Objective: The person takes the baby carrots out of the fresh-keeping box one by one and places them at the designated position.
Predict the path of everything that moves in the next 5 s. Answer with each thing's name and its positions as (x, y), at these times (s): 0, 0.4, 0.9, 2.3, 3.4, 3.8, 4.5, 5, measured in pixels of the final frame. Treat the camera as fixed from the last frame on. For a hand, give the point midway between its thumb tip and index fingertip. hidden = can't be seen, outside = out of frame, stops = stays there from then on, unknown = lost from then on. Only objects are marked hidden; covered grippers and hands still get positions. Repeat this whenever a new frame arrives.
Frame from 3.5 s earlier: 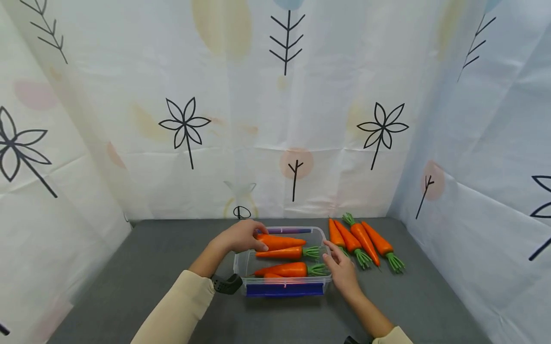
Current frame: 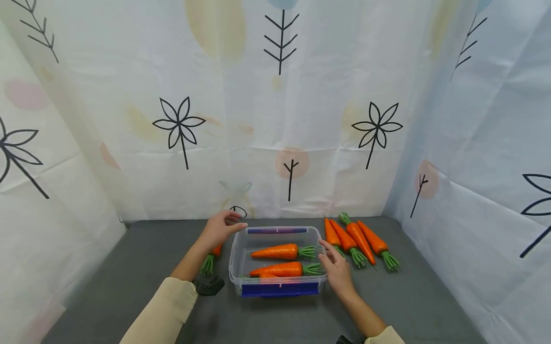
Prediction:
orange carrot with green top: (283, 252) (283, 252) (283, 252) (281, 247) (251, 227) (238, 231) (210, 230) (205, 233)
left hand: (242, 222) (261, 227) (278, 240) (278, 250) (245, 232) (230, 239) (203, 239) (196, 242)

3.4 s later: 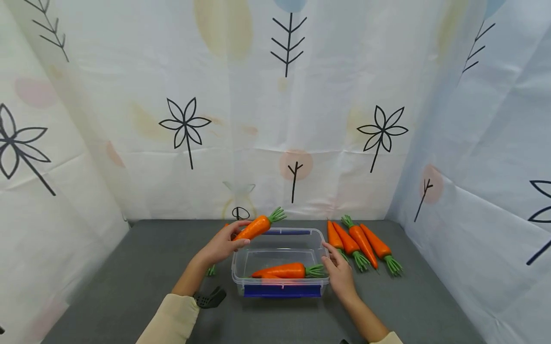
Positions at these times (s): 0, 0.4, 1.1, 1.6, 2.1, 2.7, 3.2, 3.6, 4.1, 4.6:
orange carrot with green top: (255, 228) (242, 232) (214, 230) (208, 233) (208, 236) (207, 240) stops
left hand: (249, 233) (234, 239) (207, 239) (199, 241) (200, 244) (203, 235) (223, 211) (244, 214) (273, 230) (287, 259)

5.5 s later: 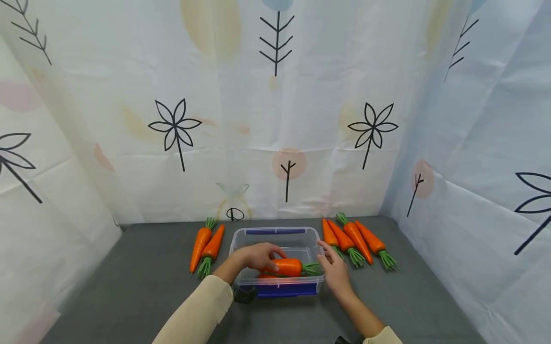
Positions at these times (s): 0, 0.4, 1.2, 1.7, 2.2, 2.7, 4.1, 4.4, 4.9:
orange carrot with green top: (286, 268) (280, 256) (253, 221) (221, 210) (200, 219) (188, 236) (187, 246) stops
left hand: (281, 268) (275, 257) (247, 224) (216, 215) (193, 225) (180, 241) (180, 249) (181, 250) (179, 246)

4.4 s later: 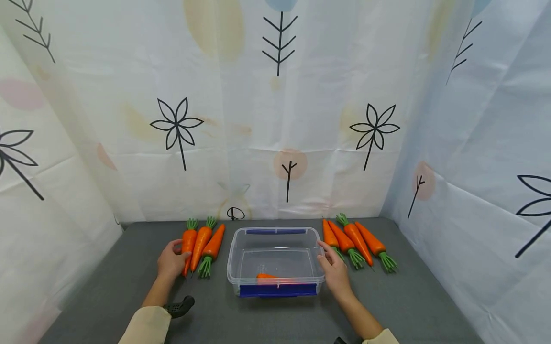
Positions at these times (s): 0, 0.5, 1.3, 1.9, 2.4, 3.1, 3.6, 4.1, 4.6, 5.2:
orange carrot with green top: (268, 278) (268, 278) (268, 278) (268, 278) (268, 278) (268, 278) (270, 274) (269, 265) (262, 244) (235, 222)
left hand: (181, 249) (179, 245) (211, 219) (261, 235) (279, 264) (281, 280) (281, 279) (276, 267) (268, 244) (237, 221)

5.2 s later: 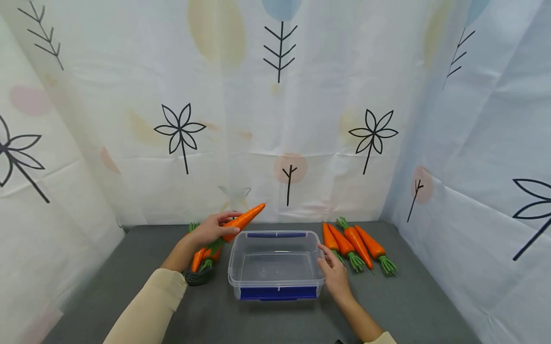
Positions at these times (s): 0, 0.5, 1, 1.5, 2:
orange carrot with green top: (237, 225) (201, 224) (178, 233) (171, 248) (175, 255)
left hand: (239, 223) (201, 222) (177, 232) (169, 244) (171, 249)

